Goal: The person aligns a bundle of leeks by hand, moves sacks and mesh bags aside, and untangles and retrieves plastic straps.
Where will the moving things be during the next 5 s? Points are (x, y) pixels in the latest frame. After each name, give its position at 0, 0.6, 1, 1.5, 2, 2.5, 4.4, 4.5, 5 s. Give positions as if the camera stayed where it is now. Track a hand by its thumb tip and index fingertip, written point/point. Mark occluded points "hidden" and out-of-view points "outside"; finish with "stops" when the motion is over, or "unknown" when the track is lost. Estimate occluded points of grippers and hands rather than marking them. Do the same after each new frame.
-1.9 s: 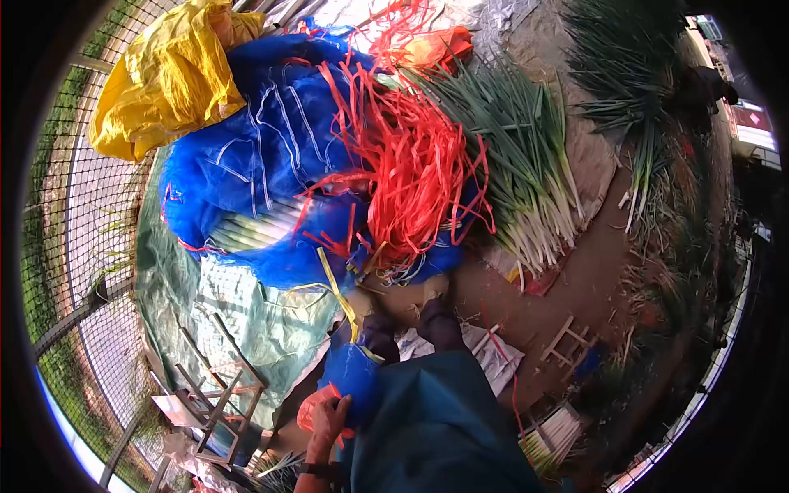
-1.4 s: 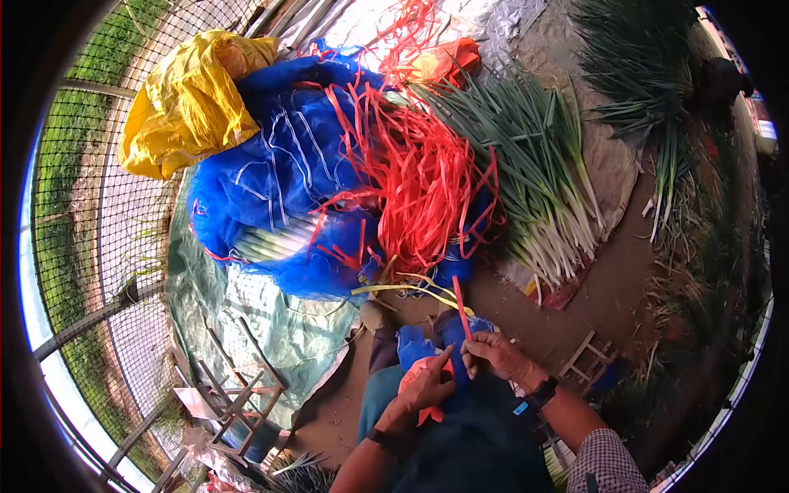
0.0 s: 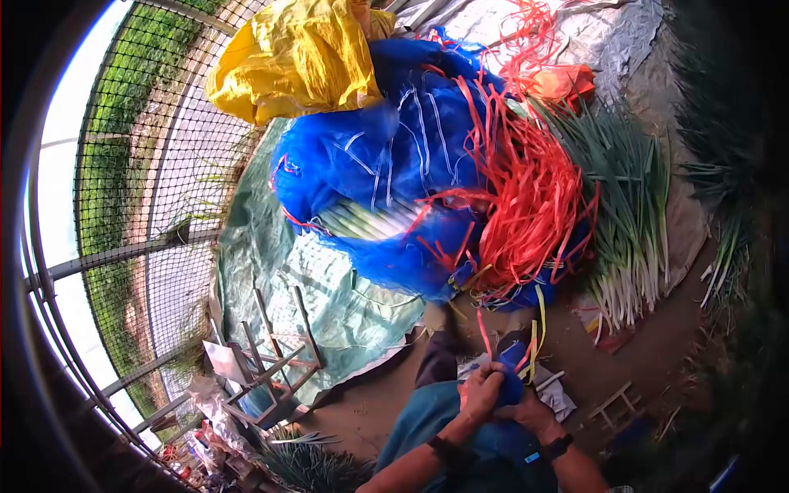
small blue mesh bag with yellow drawstring: (509, 376) (650, 344) (601, 310) (572, 297) (548, 295) (548, 295) hidden hidden hidden
small orange plastic bag: (475, 392) (635, 361) (592, 324) (564, 280) (572, 282) stops
single red plastic strap: (485, 335) (608, 327) (627, 268) (588, 307) (590, 335) (610, 347) (621, 264) (527, 216) (335, 202)
large bundle of blue mesh bags: (388, 136) (388, 136) (388, 136) (388, 136) (388, 136) (386, 135) (409, 127) (402, 128) (417, 190)
yellow woven sack: (296, 62) (296, 62) (296, 62) (296, 62) (296, 62) (296, 62) (288, 60) (284, 64) (287, 89)
left hand: (501, 376)/(505, 371) (388, 383)/(389, 374) (371, 410)/(371, 406) (396, 329)/(396, 325) (320, 241)/(323, 239) (339, 94)/(336, 98) (318, 138)/(327, 126) (305, 137)/(311, 123) (287, 204)/(289, 201)
right hand: (495, 412)/(496, 386) (646, 358)/(653, 345) (612, 309)/(622, 295) (594, 321)/(609, 300) (614, 363)/(615, 371) (605, 409)/(609, 410) (649, 265)/(649, 270) (547, 179)/(556, 158) (347, 174)/(347, 164)

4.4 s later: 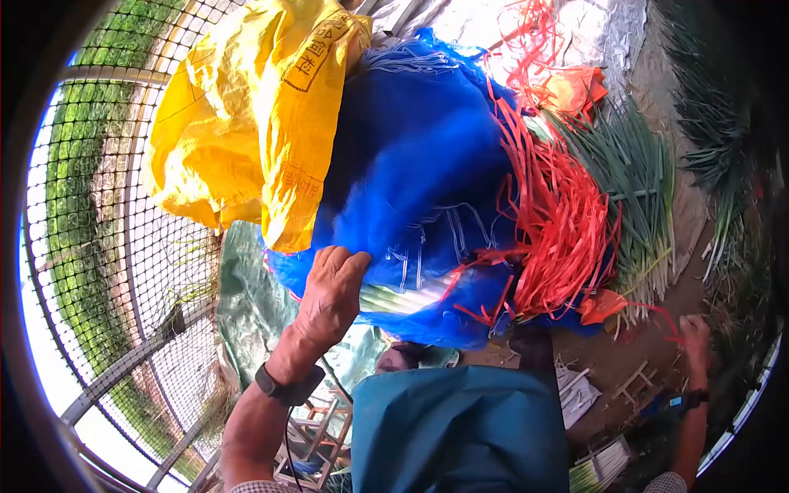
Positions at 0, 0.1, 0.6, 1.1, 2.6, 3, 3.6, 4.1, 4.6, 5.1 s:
single red plastic strap: (660, 318) (600, 318) (399, 348) (316, 407) hidden (428, 122) (453, 273) (420, 209) (479, 328) (486, 349)
large bundle of blue mesh bags: (413, 160) (398, 170) (401, 248) (324, 275) (290, 316) (235, 324) (329, 283) (300, 261) (281, 268) (314, 259)
yellow woven sack: (253, 117) (247, 130) (258, 171) (248, 185) (287, 187) (241, 196) (294, 180) (341, 161) (262, 102) (262, 102)
small bundle of red plastic straps: hidden hidden hidden hidden hidden (423, 120) (453, 148) (419, 106) (426, 116) (426, 116)
left hand: (357, 276)/(366, 259) (347, 297)/(355, 279) (322, 337)/(311, 313) (236, 315)/(250, 309) (249, 396)/(246, 383) (225, 407)/(227, 391) (321, 350)/(331, 351) (313, 292)/(303, 281) (283, 309)/(250, 288) (318, 297)/(288, 278)
right hand: (683, 322)/(682, 323) (621, 279)/(628, 252) (404, 308)/(401, 295) (300, 357)/(304, 339) (362, 253)/(358, 252) (414, 112)/(419, 137) (453, 255)/(457, 263) (403, 164)/(404, 153) (509, 321)/(508, 323) (508, 357)/(508, 356)

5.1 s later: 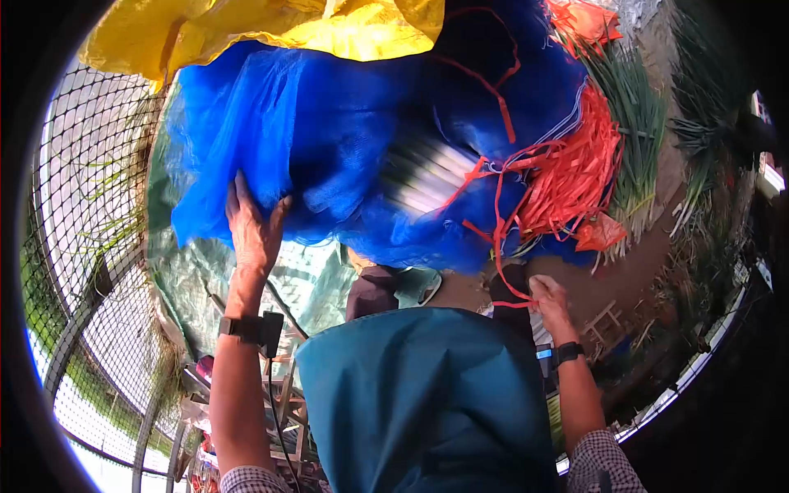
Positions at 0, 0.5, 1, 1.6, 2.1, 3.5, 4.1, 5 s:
single red plastic strap: (503, 271) (549, 331) (541, 334) (549, 337) (637, 328) (587, 417) (513, 446) (493, 486)
large bundle of blue mesh bags: (277, 142) (327, 105) stops
left hand: (283, 198)/(236, 172) (424, 239)/(415, 237) (430, 173)/(403, 134) (527, 241)/(517, 228) (646, 326)/(642, 327) (567, 435)/(562, 429) (531, 441)/(527, 435) outside
right hand: (533, 280)/(529, 280) (584, 365)/(582, 366) (559, 381)/(558, 378) (575, 390)/(570, 393) (642, 359)/(631, 363) (588, 444)/(591, 437) (514, 453)/(508, 450) (467, 484)/(465, 480)

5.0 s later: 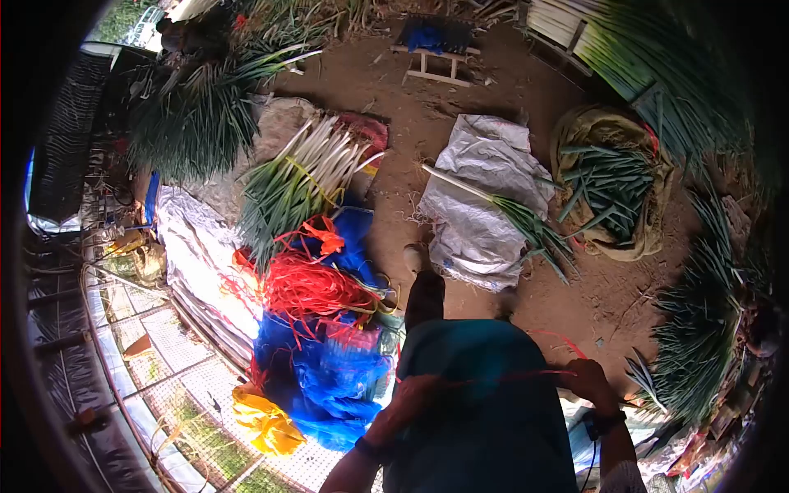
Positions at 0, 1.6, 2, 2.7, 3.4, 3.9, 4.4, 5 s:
small blue mesh bag with yellow drawstring: (353, 228) (353, 228) (353, 228) (353, 228) (375, 201) (426, 156) (431, 156) (377, 162)
single red plastic strap: (518, 373) (456, 390) (436, 388) (418, 431) (399, 356) (398, 366) (416, 363) (451, 361)
thin green cord: hidden (411, 339) (411, 339) (411, 339) (411, 339) (411, 339) (416, 331) (472, 339)
left hand: (443, 390)/(446, 385) (435, 457)/(439, 455) (422, 473)/(421, 470) (522, 479)/(527, 476) (432, 352)/(440, 352) (418, 354)/(422, 355) (429, 333)/(433, 333) (548, 420)/(548, 416)
right hand: (558, 379)/(560, 372) (501, 253)/(513, 250) (437, 181)/(431, 167) (346, 199)/(344, 194) (398, 172)/(401, 169) (470, 112)/(479, 100) (470, 98)/(469, 91) (351, 88)/(355, 84)

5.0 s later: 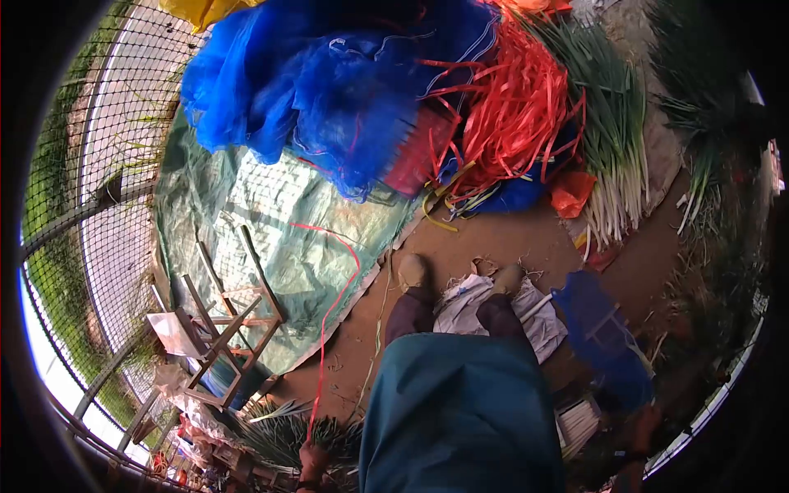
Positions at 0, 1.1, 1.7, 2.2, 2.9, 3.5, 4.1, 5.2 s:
small blue mesh bag with yellow drawstring: (602, 335) hidden (426, 320) (430, 319) (425, 311) (386, 316) (382, 326) (392, 304)
single red plastic strap: (345, 283) hidden (375, 219) (374, 219) (378, 212) (365, 210) (360, 215) (346, 201)
large tangle of red plastic straps: (518, 105) hidden (548, 137) (542, 155) (547, 149) (579, 145) (548, 161) (595, 134)
blue mesh bag with white drawstring: (508, 195) (508, 195) (508, 195) (508, 195) (567, 145) (684, 97) (678, 152) (538, 92)

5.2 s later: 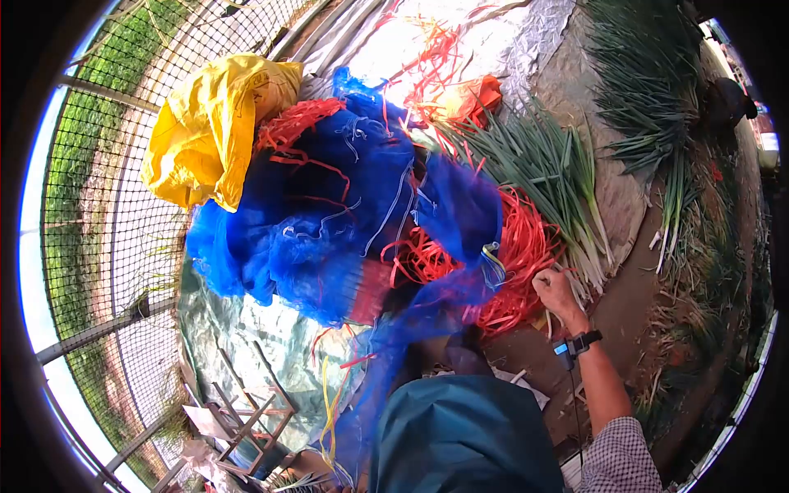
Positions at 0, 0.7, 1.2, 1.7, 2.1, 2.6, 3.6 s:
small blue mesh bag with yellow drawstring: (364, 407) (367, 397) (372, 382) (369, 351) (343, 274) (347, 272) (343, 267)
single red plastic strap: (323, 335) (343, 346) (327, 320) (325, 322) (292, 274) (311, 253) (310, 252)
wide blue mesh bag with white drawstring: (367, 191) (367, 191) (368, 208) (365, 198) (366, 191) (379, 191) (365, 192)
left hand: outside/(356, 486) (361, 459)/(359, 453) (365, 455)/(362, 451) (337, 410)/(329, 415) (300, 293)/(296, 295) (331, 269)/(331, 260) (326, 264)/(328, 254)
right hand: (534, 281)/(535, 282) (387, 193)/(396, 198) (392, 294)/(397, 293) (403, 272)/(402, 271) (475, 174)/(475, 174) (442, 182)/(435, 180) (399, 124)/(402, 111)

